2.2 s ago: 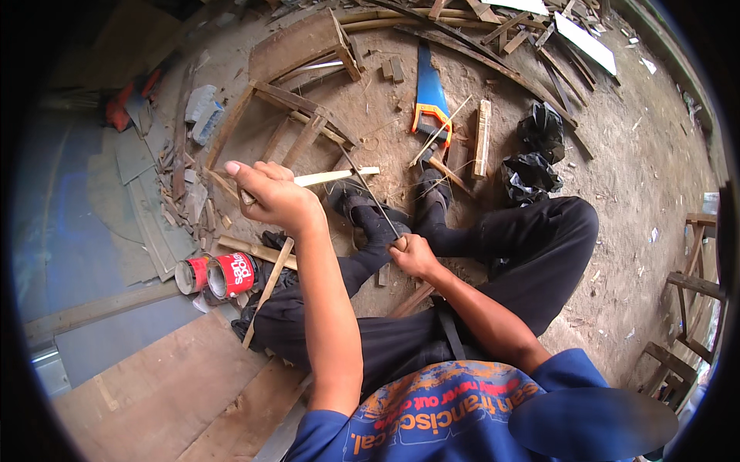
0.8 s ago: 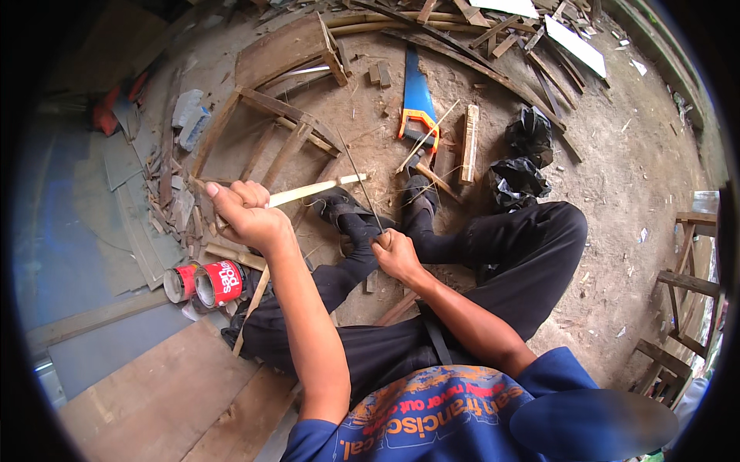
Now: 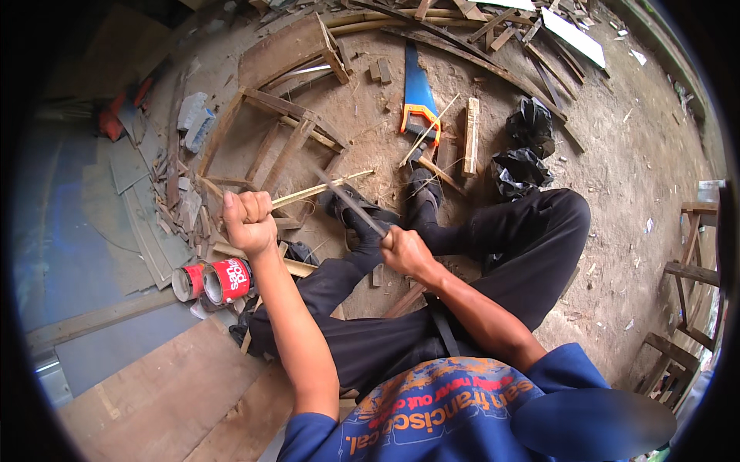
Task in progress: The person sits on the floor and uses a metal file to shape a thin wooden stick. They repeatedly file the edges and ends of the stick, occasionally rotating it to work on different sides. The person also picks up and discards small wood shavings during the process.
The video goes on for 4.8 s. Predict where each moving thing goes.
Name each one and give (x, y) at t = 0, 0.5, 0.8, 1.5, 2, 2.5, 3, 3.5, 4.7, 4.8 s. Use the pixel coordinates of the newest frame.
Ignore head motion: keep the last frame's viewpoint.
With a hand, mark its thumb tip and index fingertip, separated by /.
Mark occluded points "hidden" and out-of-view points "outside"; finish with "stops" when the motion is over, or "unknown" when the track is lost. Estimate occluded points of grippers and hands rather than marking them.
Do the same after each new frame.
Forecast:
thin bamboo stick: (289, 199) (288, 191) (285, 187) (283, 185) (279, 189) (279, 191) (280, 185) (281, 219) (460, 189) (464, 190)
long metal blade with wooden handle: (355, 208) (380, 195) (385, 197) (369, 201) (347, 201) (357, 199) (383, 199) (387, 190) (448, 134) (448, 137)
left hand: (223, 194)/(238, 224) (220, 183)/(234, 213) (219, 172)/(232, 204) (197, 177)/(225, 202) (197, 180)/(225, 205) (193, 186)/(221, 211) (196, 172)/(221, 200) (202, 228)/(236, 250) (293, 175)/(277, 172) (290, 175)/(273, 171)
right hand: (385, 246)/(393, 243) (397, 234)/(401, 234) (398, 231)/(399, 231) (382, 235)/(382, 235) (380, 237)/(385, 235) (387, 237)/(388, 235) (396, 233)/(398, 232) (391, 219)/(399, 231) (467, 188)/(451, 191) (470, 189)/(453, 191)

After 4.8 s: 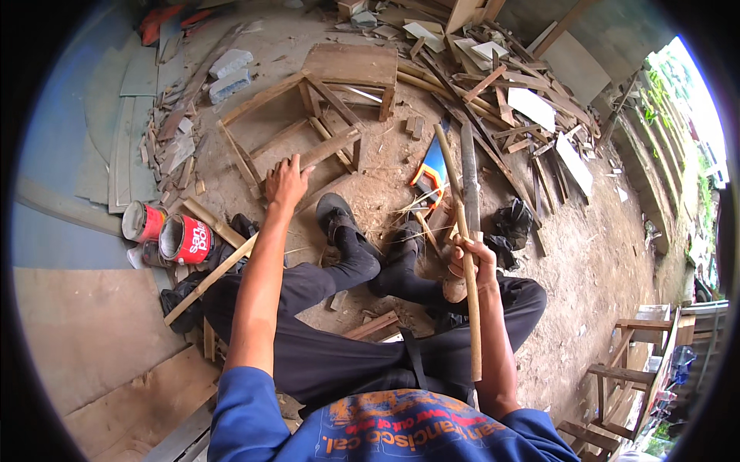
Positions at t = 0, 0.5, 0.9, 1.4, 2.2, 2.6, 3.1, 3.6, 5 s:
thin bamboo stick: (466, 240) (464, 224) (464, 233) (464, 237) (441, 229) (411, 240) (374, 188) (345, 74) (288, 102)
long metal blade with wooden handle: (471, 196) (475, 190) (490, 196) (489, 204) (473, 181) (423, 186) (392, 151) (478, 138) (349, 175)
open wooden frame: (291, 139) (228, 135) stops
small wooden stool: (350, 68) (350, 68) (350, 68) (346, 65) (363, 126) (374, 144) stops
left hand: (308, 166)/(293, 155) (222, 164)/(210, 150) (352, 110)/(336, 104) (358, 62)/(348, 76) (362, 158)/(352, 159) (355, 195)/(352, 195) (367, 158)/(373, 164) (341, 71)/(345, 72) (180, 77)/(202, 59)
right hand: (471, 241)/(456, 239) (469, 232)/(457, 231) (470, 225)/(462, 225) (473, 227)/(463, 223) (448, 216)/(437, 214) (419, 223)/(405, 223) (381, 212)/(366, 216) (430, 180)/(423, 184) (345, 239)/(350, 240)

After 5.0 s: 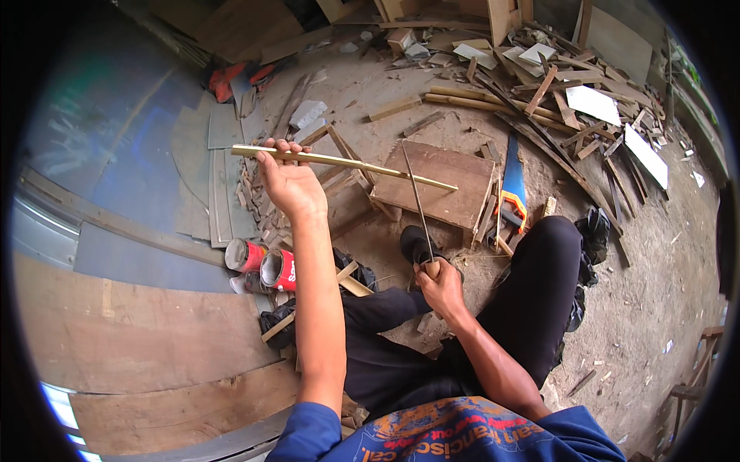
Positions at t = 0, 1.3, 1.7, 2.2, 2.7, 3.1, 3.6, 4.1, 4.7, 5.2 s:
thin bamboo stick: (347, 163) (350, 224) (351, 221) (354, 213) (351, 212) (352, 219) (358, 226) (357, 222) (354, 219) (354, 213)
long metal blade with wooden handle: (420, 213) (368, 222) (402, 214) (451, 214) (357, 227) (359, 227) (371, 228) (436, 211) (424, 223) (445, 217)
left hand: (257, 156)/(271, 139) (289, 247)/(287, 239) (285, 244)/(283, 237) (281, 233)/(279, 225) (258, 241)/(286, 232) (264, 249)/(292, 237) (277, 262)/(304, 247) (274, 255)/(300, 242) (270, 252)/(296, 240) (269, 244)/(299, 233)
right hand: (420, 270)/(426, 271) (406, 268)/(412, 258) (426, 253)/(435, 249) (462, 253)/(467, 251) (400, 272)/(409, 260) (411, 273)/(417, 260) (414, 268)/(423, 261) (447, 249)/(454, 247) (445, 253)/(453, 252) (455, 258)/(462, 258)

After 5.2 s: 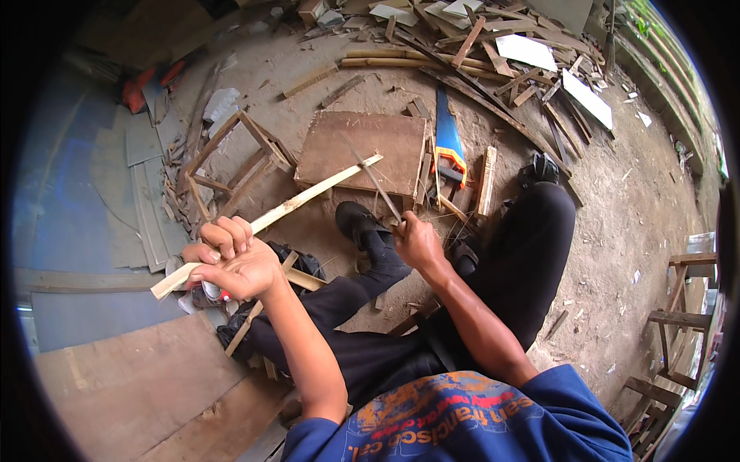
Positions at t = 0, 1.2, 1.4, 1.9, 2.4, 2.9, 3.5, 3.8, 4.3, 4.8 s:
thin bamboo stick: (273, 215) (269, 218) (274, 229) (278, 234) (278, 233) (281, 233) (281, 248) (276, 248) (270, 249) (271, 255)
long metal blade with wooden handle: (379, 188) (358, 196) (293, 212) (299, 221) (292, 225) (292, 220) (290, 217) (288, 215) (287, 222) (308, 221)
left hand: (188, 279)/(217, 255) (168, 288)/(205, 256) (179, 306)/(214, 268) (188, 315)/(222, 275) (196, 308)/(231, 268) (191, 315)/(229, 270) (194, 330)/(238, 278) (190, 324)/(236, 274) (191, 329)/(234, 279) (197, 333)/(237, 280)
right hand: (398, 230)/(406, 228) (377, 241)/(387, 235) (350, 259)/(361, 248) (359, 265)/(364, 250) (362, 270)/(361, 258) (368, 273)/(366, 258) (362, 274)/(363, 258) (359, 273)/(360, 255) stops

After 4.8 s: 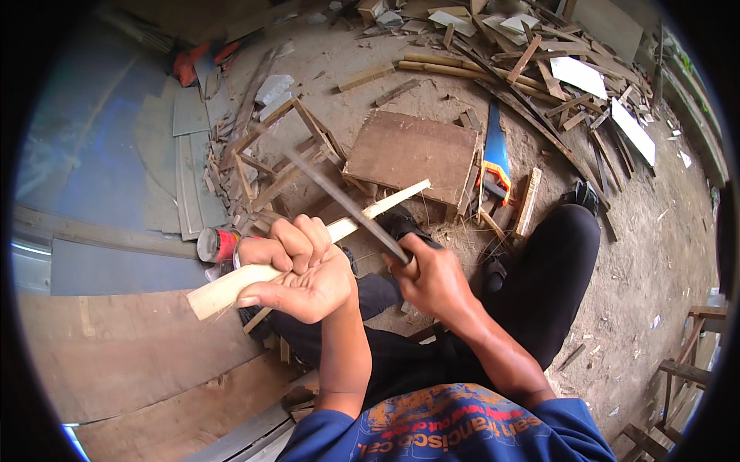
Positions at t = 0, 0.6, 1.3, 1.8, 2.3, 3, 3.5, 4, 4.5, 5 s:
thin bamboo stick: (323, 237) (328, 234) (334, 226) (334, 220) (319, 212) (326, 169) (322, 142) (324, 145) (315, 129) (312, 147)
long metal blade with wooden handle: (356, 213) (374, 208) (400, 202) (425, 196) (433, 200) (419, 192) (434, 200) (419, 193) (403, 183) (386, 179)
left hand: (233, 300)/(282, 256) (226, 303)/(274, 259) (217, 306)/(267, 260) (210, 287)/(264, 247) (199, 261)/(256, 225) (205, 166)/(258, 164) (216, 108)/(261, 120) (217, 105)/(261, 121) (224, 111)/(260, 92) (225, 130)/(244, 125)
right hand: (397, 266)/(404, 255) (404, 252)/(414, 249) (424, 243)/(432, 239) (437, 238)/(441, 236) (444, 240)/(448, 239) (434, 242)/(441, 239) (430, 238)/(439, 239) (431, 240)/(438, 242) (405, 228)/(421, 237) (404, 234)/(415, 232)

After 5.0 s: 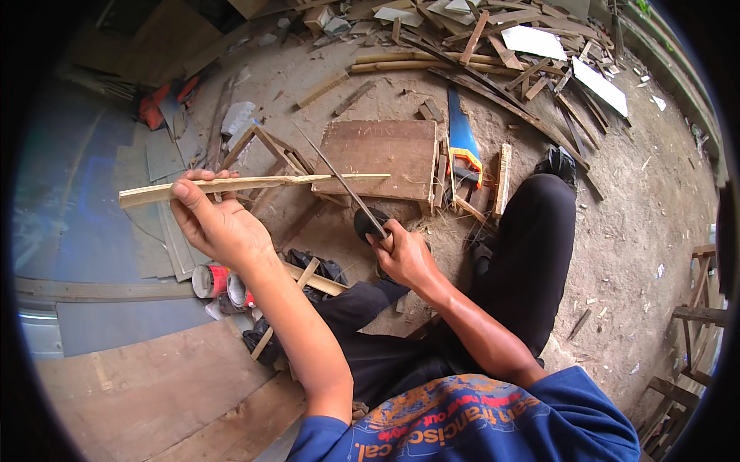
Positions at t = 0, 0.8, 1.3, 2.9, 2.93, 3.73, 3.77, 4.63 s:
thin bamboo stick: (257, 182) (256, 178) (236, 221) (306, 168) (302, 175) (269, 212) (271, 214) (274, 234)
long metal blade with wooden handle: (348, 189) (402, 197) (425, 175) (453, 146) (450, 145) (310, 213) (300, 216) (329, 215)
left hand: (176, 187)/(194, 175) (182, 172)/(194, 166) (181, 240)/(186, 215) (226, 126)/(252, 128) (193, 137)/(225, 137) (148, 271)/(198, 253) (149, 274)/(199, 255) (160, 314)/(208, 282)
right hand: (376, 240)/(387, 236) (403, 231)/(414, 236) (408, 203)/(411, 216) (414, 202)/(420, 189) (413, 202)/(419, 190) (355, 272)/(357, 251) (356, 272)/(357, 251) (368, 268)/(370, 250)

